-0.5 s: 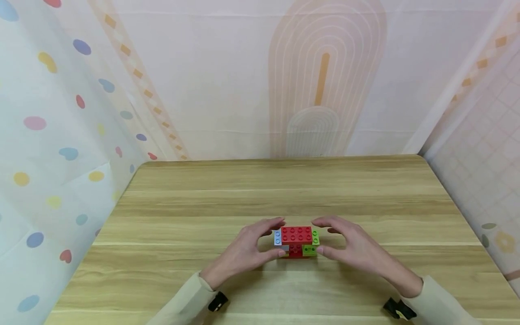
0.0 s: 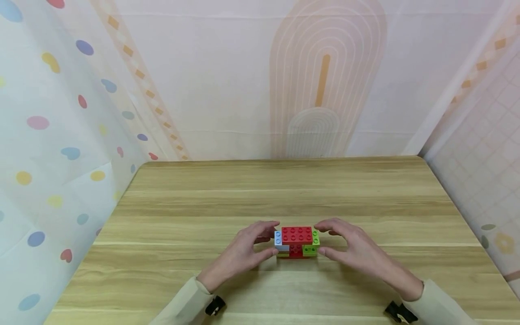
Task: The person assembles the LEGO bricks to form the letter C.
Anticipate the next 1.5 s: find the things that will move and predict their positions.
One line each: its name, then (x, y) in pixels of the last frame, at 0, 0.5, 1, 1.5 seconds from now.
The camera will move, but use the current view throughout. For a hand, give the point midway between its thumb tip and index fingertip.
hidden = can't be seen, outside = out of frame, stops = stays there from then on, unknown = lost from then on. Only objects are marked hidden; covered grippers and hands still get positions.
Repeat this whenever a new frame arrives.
multicolored LEGO brick assembly: (297, 242) (297, 239) (297, 234) (295, 231)
left hand: (266, 236) (267, 229) (269, 220) (269, 215)
right hand: (304, 237) (302, 229) (301, 220) (298, 214)

